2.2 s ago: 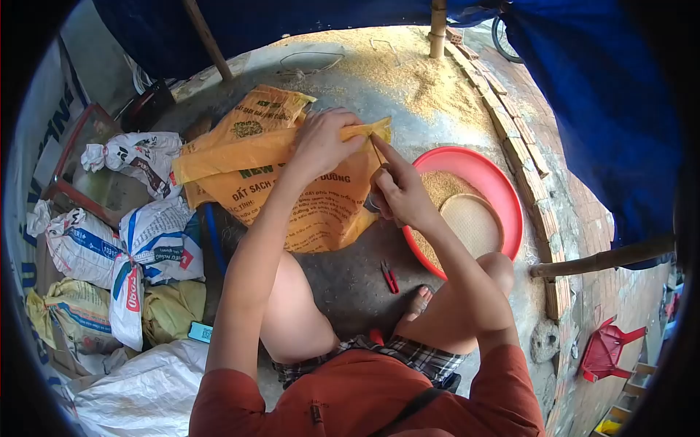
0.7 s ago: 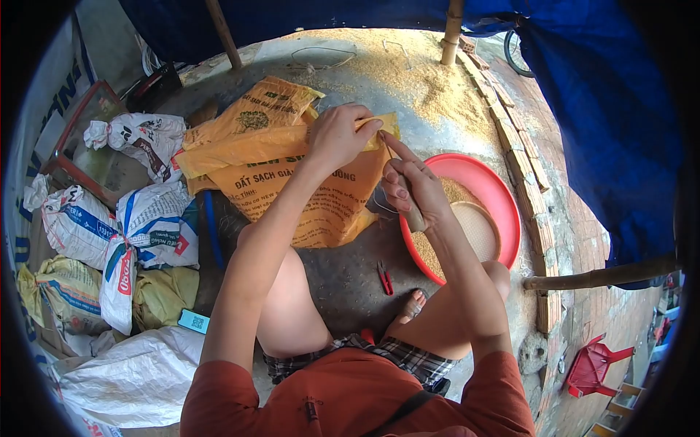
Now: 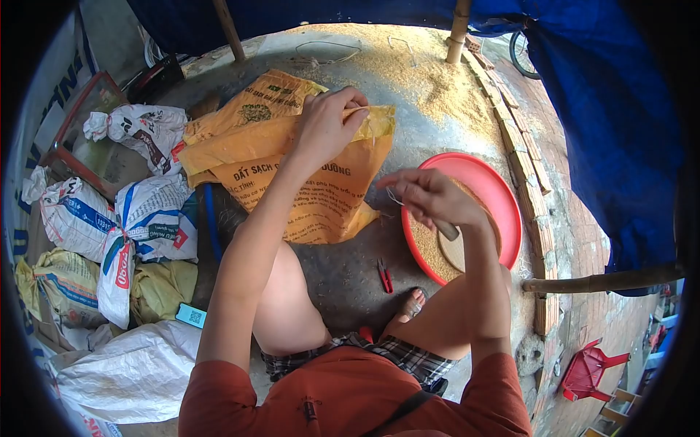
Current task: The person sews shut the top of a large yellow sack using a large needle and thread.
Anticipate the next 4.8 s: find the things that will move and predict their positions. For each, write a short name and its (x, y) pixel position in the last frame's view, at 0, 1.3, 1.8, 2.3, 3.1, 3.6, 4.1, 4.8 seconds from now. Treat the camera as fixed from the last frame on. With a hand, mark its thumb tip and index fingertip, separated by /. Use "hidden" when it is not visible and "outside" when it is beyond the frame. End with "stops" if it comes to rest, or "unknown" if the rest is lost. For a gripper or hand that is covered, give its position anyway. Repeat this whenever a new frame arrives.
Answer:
yellow printed sack: (306, 180) (295, 170) (299, 169) (296, 171) (288, 169) (306, 173) (298, 177) (314, 174)
large needle with wooden handle: (433, 216) (434, 171) (416, 179) (418, 178) (418, 177) (416, 178) (410, 169) (382, 184)
white thread: (392, 197) (389, 185) (393, 190) (393, 191) (386, 155) (342, 132) (285, 183) (386, 138)
left hand: (365, 112)/(362, 107) (379, 140)/(370, 139) (390, 158)/(387, 152) (389, 150)/(386, 143) (365, 139)/(360, 135) (286, 119)/(298, 92) (187, 225)/(196, 188) (409, 108)/(396, 110)
right hand: (399, 194)/(382, 188) (415, 144)/(413, 146) (401, 146)/(391, 151) (403, 142)/(390, 144) (406, 144)/(394, 143) (399, 150)/(394, 135) (392, 154)/(394, 133) (373, 179)/(365, 164)

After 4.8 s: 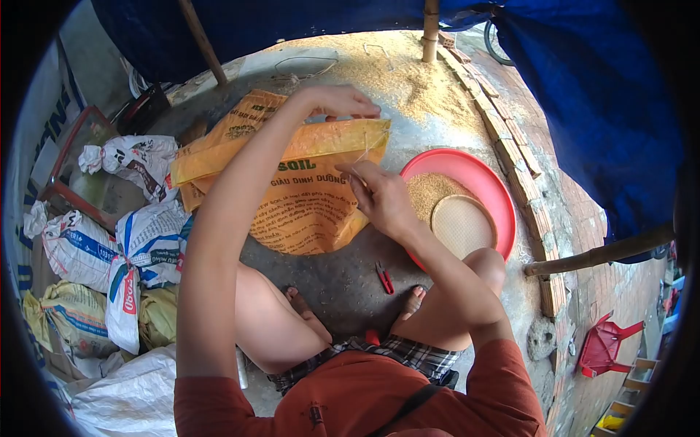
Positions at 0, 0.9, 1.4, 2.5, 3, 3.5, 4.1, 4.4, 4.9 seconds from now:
yellow printed sack: (297, 184) (290, 180) (283, 184) (282, 198) (280, 192) (280, 192) (281, 190) (284, 190) (287, 188)
large needle with wooden handle: (363, 186) (357, 179) (352, 182) (377, 173) (389, 164) (389, 156) (386, 163) (392, 157) (392, 157)
white thread: (364, 142) (322, 112) (322, 131) (349, 139) (350, 131) (342, 137) (334, 132) stops
left hand: (381, 110)/(371, 114) (288, 67)/(287, 76) (326, 128)/(319, 113) (331, 151)/(343, 140) (324, 143)/(333, 134) (321, 149)/(324, 140) (309, 136)/(313, 130) stops
right hand: (353, 182)/(344, 169) (348, 175)/(339, 159) (342, 174)/(333, 164) (371, 162)/(360, 135) (368, 129)/(369, 118) (375, 123)/(370, 128) (369, 125)/(368, 129) (369, 131)/(371, 137) (372, 132)/(372, 137)

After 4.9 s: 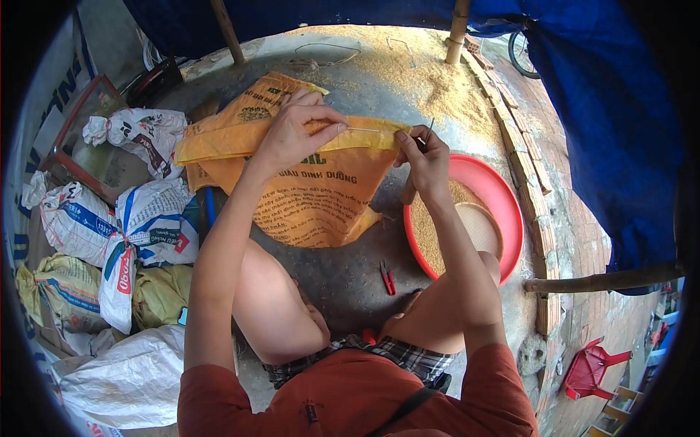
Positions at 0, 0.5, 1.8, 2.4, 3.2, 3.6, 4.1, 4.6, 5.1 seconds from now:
large needle with wooden handle: (418, 162) (419, 166) (426, 168) (427, 170) (354, 193) (355, 183) (358, 181) (371, 170) (369, 157)
white thread: (364, 129) (351, 121) (294, 126) (375, 131) hidden hidden hidden hidden hidden
left hand: (338, 127)/(339, 122) (331, 106)/(324, 98) (215, 90)/(206, 92) (350, 125)/(344, 116) (327, 129)/(334, 117) (328, 132)/(334, 121) (329, 132)/(334, 120) (353, 127)/(352, 119) (352, 114)/(353, 107)
right hand: (400, 133)/(399, 138) (401, 138)/(402, 142) (410, 137)/(408, 142) (411, 134)/(408, 134) (344, 172)/(332, 164) (349, 165)/(337, 150) (354, 160)/(338, 152) (363, 163)/(359, 152) (364, 156)/(355, 145)

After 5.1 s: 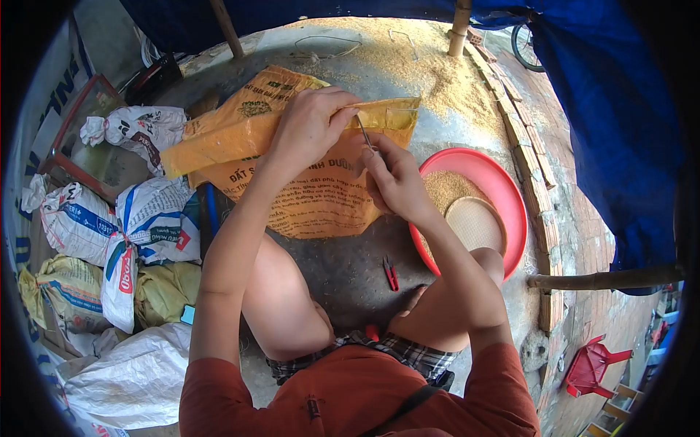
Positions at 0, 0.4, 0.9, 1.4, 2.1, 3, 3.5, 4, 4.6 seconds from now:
large needle with wooden handle: (372, 153) (372, 149) (374, 148) (379, 155) (367, 182) (365, 170) (369, 165) stops
white thread: hidden hidden hidden hidden (358, 138) (350, 115) stops
left hand: (354, 108)/(355, 101) (355, 112)/(355, 103) (359, 115)/(363, 105) (369, 124)/(375, 115) (391, 82)/(402, 114) (342, 113)/(342, 111) (342, 112)/(340, 112) unknown
right hand: (367, 152)/(357, 140) (371, 147)/(357, 136) (369, 148)/(352, 145) (372, 147)/(359, 151) (356, 166)/(346, 174) (361, 160)/(350, 153) (374, 154)/(361, 152) (365, 160)/(357, 158) (364, 163)/(358, 161)

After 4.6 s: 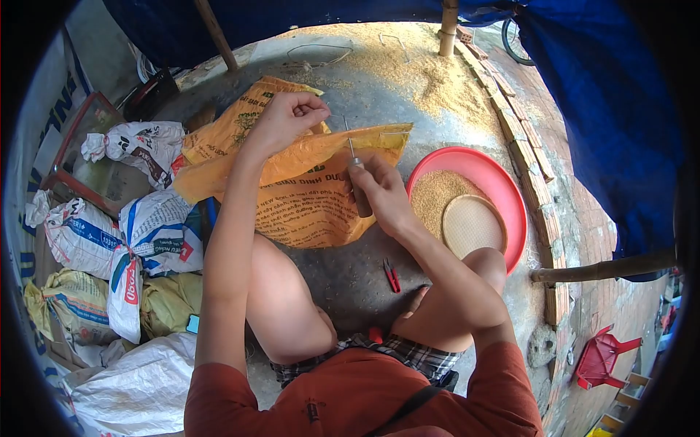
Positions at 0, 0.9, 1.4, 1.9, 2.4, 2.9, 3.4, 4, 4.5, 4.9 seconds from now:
large needle with wooden handle: (355, 166) (356, 167) (358, 165) (361, 164) (358, 162) (361, 161) (367, 159) (364, 165) (371, 166) (368, 185)
white thread: (338, 117) (337, 120) (343, 121) (339, 124) (339, 121) hidden hidden hidden (357, 143) (341, 133)
left hand: (327, 116)/(324, 115) (330, 119)/(325, 115) (342, 116)/(340, 110) (336, 122)/(336, 118) (332, 127)/(329, 120) (347, 137)/(342, 122) (346, 117)/(337, 110) (345, 123)/(340, 115) (341, 123)/(336, 111) (321, 113)/(315, 103)
right hand: (351, 167)/(347, 165) (344, 174)/(358, 161) (351, 178)/(364, 164) (354, 176)/(364, 161) (352, 168)/(359, 156) (359, 161)/(358, 138) (369, 154)/(359, 132) (366, 152)/(355, 144) (367, 162)/(361, 148) (366, 169)/(350, 168)

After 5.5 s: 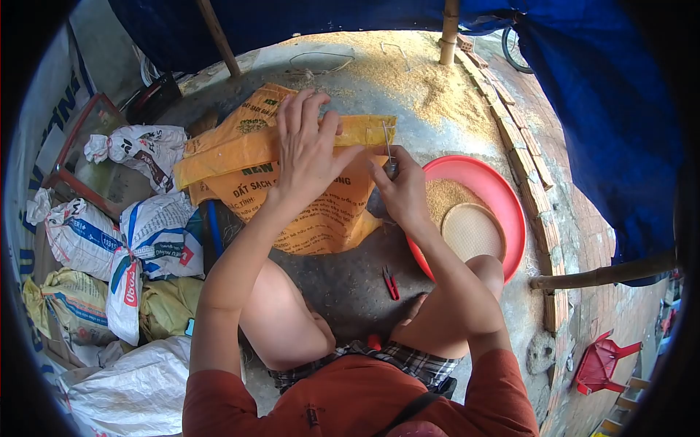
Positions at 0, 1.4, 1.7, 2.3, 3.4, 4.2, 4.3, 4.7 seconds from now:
large needle with wooden handle: (390, 164) (385, 163) (385, 169) (385, 179) (381, 181) (427, 150) (419, 157) (413, 159)
white thread: (376, 145) (361, 161) (363, 168) (354, 155) (354, 162) (237, 162) (237, 164) hidden
left hand: (349, 143)/(337, 130) (355, 168)/(353, 162) (357, 174)/(354, 169) (346, 162)/(342, 159) (344, 158)/(344, 164) (105, 179)/(119, 192) (101, 165)/(119, 180) (326, 96)/(332, 94)
right hand: (372, 164)/(380, 154) (361, 153)/(359, 160) (359, 156)/(360, 166) (366, 151)/(360, 158) (364, 151)/(357, 157) (409, 128)/(419, 124) (401, 131)/(411, 122) (389, 140)/(394, 144)

